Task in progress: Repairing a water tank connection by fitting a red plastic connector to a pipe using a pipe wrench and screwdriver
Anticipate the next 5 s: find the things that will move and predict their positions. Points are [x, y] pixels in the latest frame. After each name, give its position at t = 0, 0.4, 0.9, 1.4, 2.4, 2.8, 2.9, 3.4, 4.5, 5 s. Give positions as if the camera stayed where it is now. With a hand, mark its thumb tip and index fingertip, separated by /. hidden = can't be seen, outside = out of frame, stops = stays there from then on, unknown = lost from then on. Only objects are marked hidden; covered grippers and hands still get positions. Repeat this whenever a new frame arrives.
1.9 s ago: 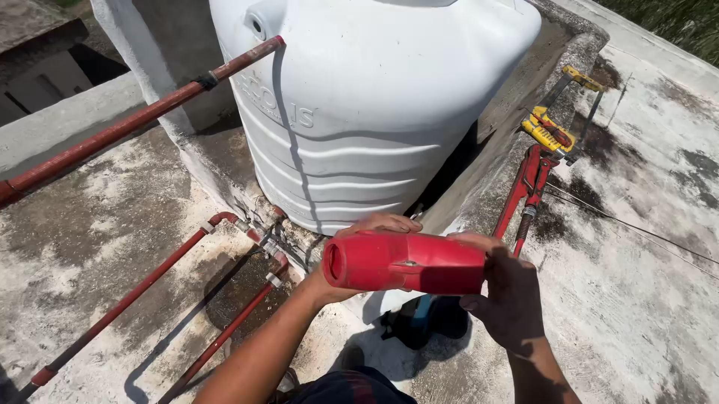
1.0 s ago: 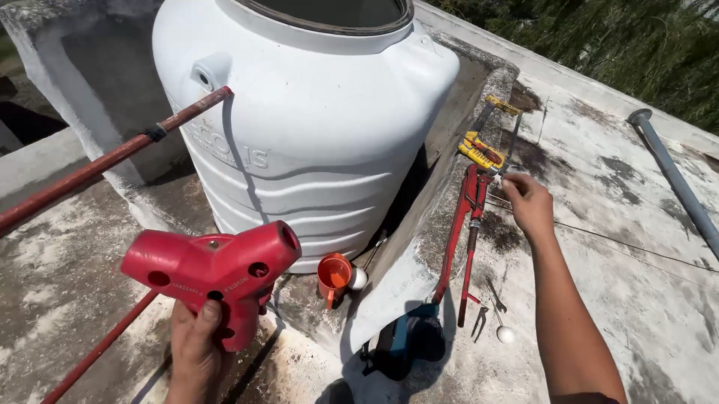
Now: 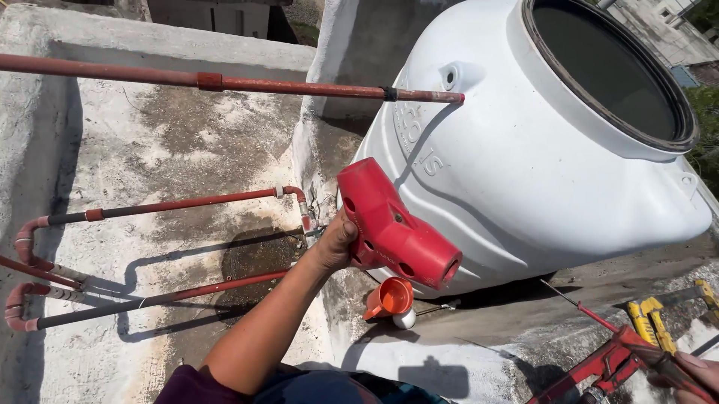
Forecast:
red three-way pipe threading die: [388, 230] [360, 156] [339, 129] [379, 121] [396, 137] [407, 129] [408, 134] [415, 124] [418, 114] [412, 102]
red and black screwdriver: [635, 342] [410, 229] [350, 219] [419, 195] [431, 230] [426, 237] [429, 242] [435, 224] [435, 228] [431, 231]
left hand: [352, 226]/[385, 192] [339, 155]/[364, 148] [306, 120]/[362, 133] [358, 124]/[381, 115] [377, 146]/[408, 129] [384, 140]/[420, 129] [386, 141]/[424, 129] [388, 135]/[436, 132] [391, 122]/[433, 111] [379, 112]/[432, 99]
right hand: [664, 358]/[640, 374] [452, 271]/[452, 250] [374, 275]/[377, 256] [411, 212]/[423, 198] [421, 252]/[435, 239] [420, 271]/[431, 257] [424, 275]/[435, 261] [430, 253]/[443, 232] [441, 258]/[448, 245] [425, 264]/[440, 252]

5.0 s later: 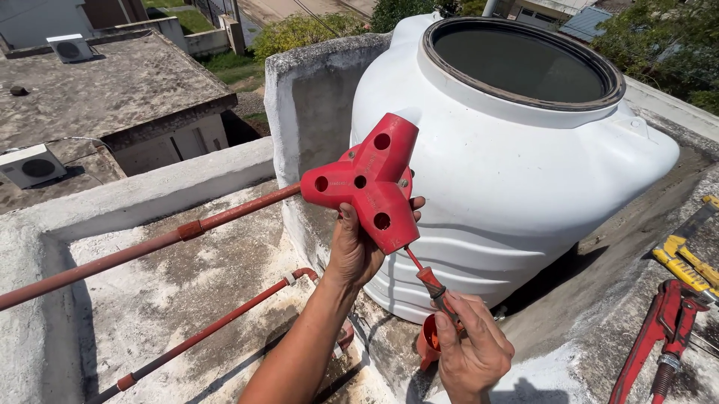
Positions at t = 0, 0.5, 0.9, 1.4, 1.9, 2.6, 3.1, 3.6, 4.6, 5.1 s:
red three-way pipe threading die: [365, 183] [357, 183] [362, 185] [376, 201] [379, 200] [374, 197] [367, 185] [369, 224] [372, 220] [348, 190]
red and black screwdriver: [431, 284] [420, 275] [418, 270] [427, 292] [427, 299] [437, 303] [449, 310] [438, 319] [419, 296] [435, 316]
left hand: [342, 208]/[381, 169] [336, 212]/[371, 165] [341, 214]/[379, 170] [348, 231]/[378, 181] [345, 229]/[408, 180] [337, 222]/[408, 180] [388, 224]/[367, 164] [384, 257]/[364, 197] [373, 258]/[365, 203] [313, 192]/[371, 175]
right hand: [442, 313]/[450, 296] [428, 302]/[433, 288] [425, 294]/[432, 272] [431, 315]/[439, 298] [428, 321]/[437, 304] [450, 332]/[454, 304] [472, 343]/[474, 319] [454, 346]/[454, 322] [436, 309]/[432, 295] [461, 324]/[450, 312]

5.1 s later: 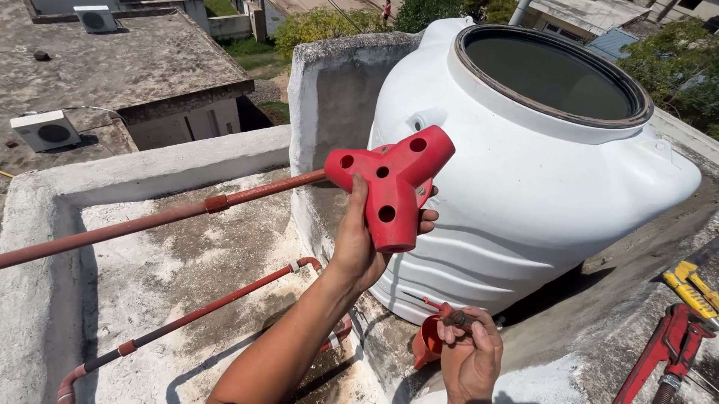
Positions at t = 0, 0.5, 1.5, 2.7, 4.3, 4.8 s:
red three-way pipe threading die: [388, 180] [397, 180] [452, 252] [391, 231] [380, 229] [399, 229]
red and black screwdriver: [449, 314] [483, 290] hidden [505, 307] [710, 375] outside
left hand: [356, 176]/[409, 168] [355, 175]/[416, 164] [391, 213]/[479, 209] [374, 269]/[371, 227] [382, 262]/[357, 230] unknown
right hand: [475, 325]/[465, 313] [510, 321]/[501, 303] unknown

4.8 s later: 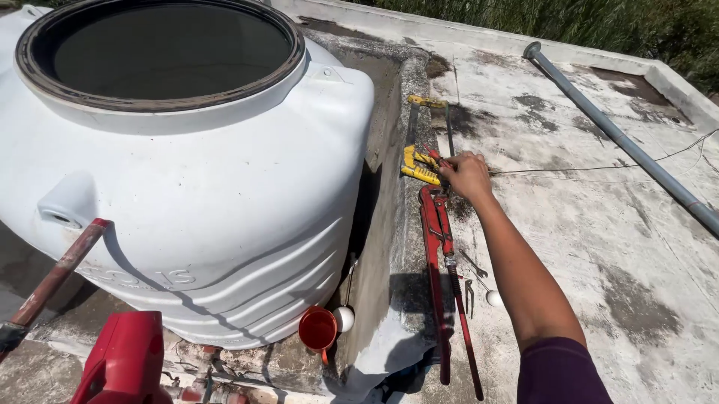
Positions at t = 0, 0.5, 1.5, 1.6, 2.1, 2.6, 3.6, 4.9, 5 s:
red three-way pipe threading die: outside [150, 375] [171, 307] [182, 279] [191, 189] [149, 232] [102, 226] [135, 213] [127, 219]
red and black screwdriver: [443, 165] [426, 165] [322, 198] [322, 198] hidden hidden hidden hidden hidden
long red water pipe: [51, 283] [51, 283] [51, 283] outside outside outside outside outside outside
right hand: [443, 170]/[446, 162] [433, 173]/[434, 165] [186, 332]/[156, 283] [199, 289]/[166, 255] [205, 222]/[165, 176] [144, 219]/[126, 209] [123, 226]/[95, 226] [162, 224]/[94, 183] [105, 192]/[98, 200]

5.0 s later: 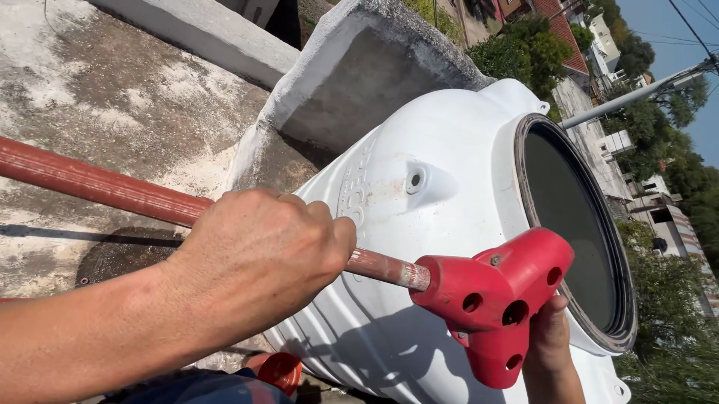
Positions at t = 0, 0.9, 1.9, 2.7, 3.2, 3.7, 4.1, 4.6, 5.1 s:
red three-way pipe threading die: [500, 297] [497, 286] [494, 293] [494, 291] [501, 297] [525, 332] [479, 303] [510, 308] [495, 308]
long red water pipe: [157, 202] [122, 171] [118, 173] [134, 167] [98, 188] [147, 197] [167, 198] [156, 180] [144, 176]
left hand: [307, 234]/[305, 256] [327, 229]/[309, 229] [329, 242]/[323, 239] [340, 234]/[324, 237] [356, 284]/[326, 265] [353, 260]/[346, 277] [338, 256]/[321, 261] [351, 241]/[329, 249] [347, 249]/[327, 251]
right hand: [556, 306]/[495, 254] [527, 296]/[584, 283] [563, 273]/[615, 255] [584, 298]/[577, 246] [515, 307]/[519, 314] [530, 372]/[560, 288] [524, 293]/[576, 271] [546, 351]/[560, 297] [512, 320]/[541, 323]

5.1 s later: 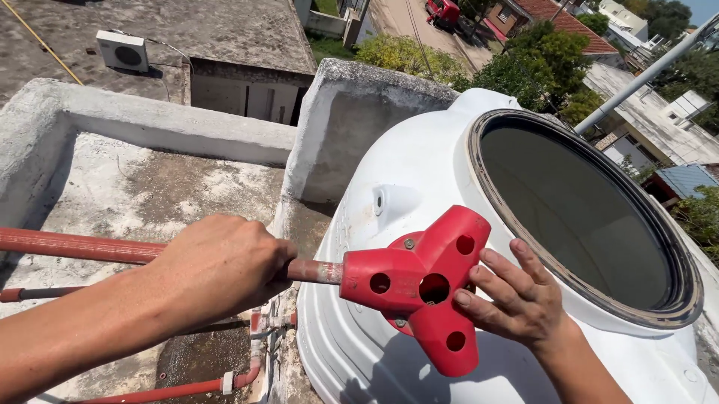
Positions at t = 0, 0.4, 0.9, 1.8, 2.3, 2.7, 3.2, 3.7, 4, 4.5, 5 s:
red three-way pipe threading die: [427, 286] [447, 286] [466, 267] [473, 284] [450, 272] [466, 260] [424, 253] [441, 276] [433, 254] [425, 271] [447, 272]
long red water pipe: [129, 251] [135, 246] [134, 233] [148, 238] [149, 234] [144, 226] [162, 230] [133, 245] [127, 241] [134, 244] [114, 251]
left hand: [279, 266]/[263, 272] [293, 270]/[259, 267] [282, 261]/[247, 263] [288, 269]/[275, 267] [293, 268]/[264, 264] [281, 261]/[269, 257] [316, 247]/[281, 247] [302, 262]/[280, 264] [302, 246]/[289, 247] [285, 269]/[261, 265] [276, 267]/[247, 265]
right hand: [457, 296]/[461, 287] [486, 298]/[468, 258] [498, 254]/[536, 222] [524, 303]/[482, 256] [487, 263]/[505, 235] [498, 279]/[471, 265] [474, 227]/[451, 222] [479, 291]/[466, 275] [487, 252]/[470, 253] [471, 292]/[473, 293] [484, 275]/[466, 272]

